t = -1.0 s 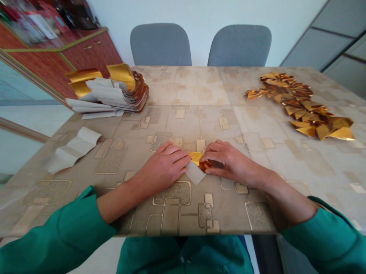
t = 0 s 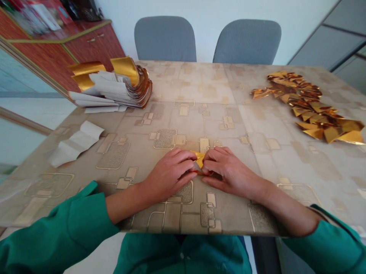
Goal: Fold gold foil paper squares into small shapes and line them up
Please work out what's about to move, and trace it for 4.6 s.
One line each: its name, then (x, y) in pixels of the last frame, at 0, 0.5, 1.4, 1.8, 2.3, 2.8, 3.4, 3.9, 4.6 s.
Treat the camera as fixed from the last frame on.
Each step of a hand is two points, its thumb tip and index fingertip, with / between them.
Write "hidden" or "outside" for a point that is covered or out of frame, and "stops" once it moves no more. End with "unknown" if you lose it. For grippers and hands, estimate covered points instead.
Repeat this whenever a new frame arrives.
left hand: (196, 173)/(193, 174) (197, 171)/(192, 172) (196, 171)/(193, 170) (196, 172)/(198, 171) (183, 179)/(193, 176) (183, 181)/(189, 178) (199, 173)/(200, 173) (200, 168)/(196, 170) (194, 181)/(197, 176)
right hand: (203, 178)/(205, 176) (202, 173)/(209, 177) (201, 172)/(204, 173) (202, 173)/(204, 172) (203, 174)/(205, 173) (202, 174)/(206, 173) (207, 174)/(205, 171) (210, 175)/(203, 169) (206, 174)/(202, 176)

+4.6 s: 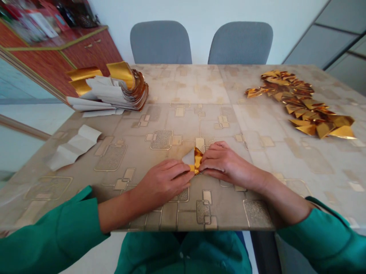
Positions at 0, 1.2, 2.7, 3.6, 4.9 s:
left hand: (190, 179)/(193, 175) (191, 190)/(201, 174) (187, 185)/(195, 176) stops
right hand: (201, 173)/(198, 174) (197, 166)/(202, 167) (197, 170)/(204, 171) (205, 164)/(207, 160) (198, 166)/(202, 167)

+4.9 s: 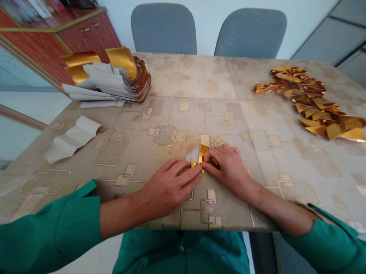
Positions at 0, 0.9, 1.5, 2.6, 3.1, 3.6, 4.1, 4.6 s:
left hand: (192, 185)/(202, 175) (193, 183)/(202, 176) (194, 173)/(197, 170) (190, 168)/(189, 168) (190, 164)/(191, 165) (191, 161)/(190, 161) (189, 155)/(190, 154) (189, 154)/(186, 156)
right hand: (202, 163)/(206, 165) (212, 160)/(210, 154) (208, 169)/(206, 170) (205, 166)/(206, 165) (205, 165)/(205, 163) (205, 163)/(205, 164) (204, 154)/(205, 157) (204, 153)/(205, 155)

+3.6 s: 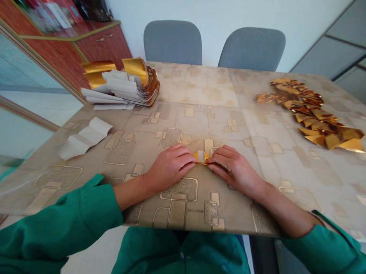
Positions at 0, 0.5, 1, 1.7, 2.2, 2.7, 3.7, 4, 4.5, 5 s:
left hand: (196, 164)/(195, 164) (194, 158)/(195, 157) (193, 157)/(190, 159) (196, 168)/(200, 164) (194, 162)/(198, 160) (191, 164)/(201, 160) (196, 166)/(197, 164) (195, 170)/(197, 164) (195, 178)/(194, 165) (192, 179)/(190, 166)
right hand: (209, 166)/(209, 167) (208, 158)/(209, 161) (208, 157)/(208, 159) (208, 156)/(209, 158) (208, 156)/(209, 158) (207, 157)/(208, 156) (206, 158)/(202, 155) (203, 158)/(203, 157) (207, 158)/(203, 156) (206, 157)/(204, 155)

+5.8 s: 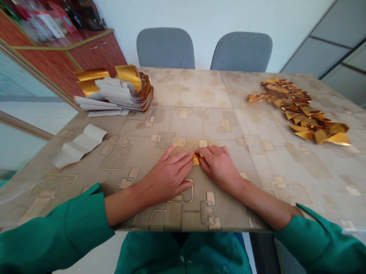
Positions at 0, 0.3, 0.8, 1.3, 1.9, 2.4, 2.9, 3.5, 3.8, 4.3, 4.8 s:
folded gold foil paper: (196, 158) (196, 160) (194, 160) (193, 161) (192, 162) (194, 161) (199, 152) (198, 154) (203, 143) (197, 149) (199, 148)
left hand: (193, 181)/(194, 162) (187, 186)/(196, 166) (185, 196)/(194, 167) (180, 197)/(191, 170) (184, 174)/(188, 167) (189, 164)/(190, 161) (196, 150)/(199, 150) (188, 147)/(194, 147) (196, 148)/(195, 148) (201, 151)/(196, 154) (202, 156)/(196, 152)
right hand: (200, 156)/(198, 156) (201, 157)/(199, 157) (196, 161)/(199, 157) (196, 163)/(199, 157) (207, 158)/(198, 154) (196, 165)/(198, 160) (203, 154)/(200, 158) (207, 154)/(202, 159) (211, 147)/(203, 148) (200, 161)/(194, 148) (204, 156)/(199, 143)

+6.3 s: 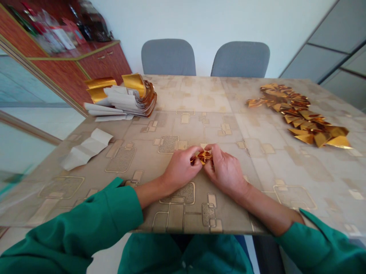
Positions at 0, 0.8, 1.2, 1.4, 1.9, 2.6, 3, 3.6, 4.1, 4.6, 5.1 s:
folded gold foil paper: (202, 157) (203, 157) (204, 158) (204, 159) (204, 157) (207, 149) (242, 124) (262, 115) (260, 110) hidden hidden
left hand: (196, 160)/(205, 153) (195, 161)/(204, 155) (194, 160)/(203, 156) (195, 159)/(204, 155) (196, 160)/(206, 155) (201, 156)/(204, 142) (200, 157)/(205, 146) (198, 159)/(205, 152) (197, 159)/(205, 156) stops
right hand: (212, 160)/(207, 153) (213, 158)/(209, 153) (211, 160)/(208, 157) (211, 160)/(208, 157) (212, 158)/(210, 154) (217, 148)/(217, 147) (253, 124)/(252, 123) (271, 108)/(270, 112) (268, 107)/(267, 108) (266, 105)/(264, 106) (263, 106)/(262, 106)

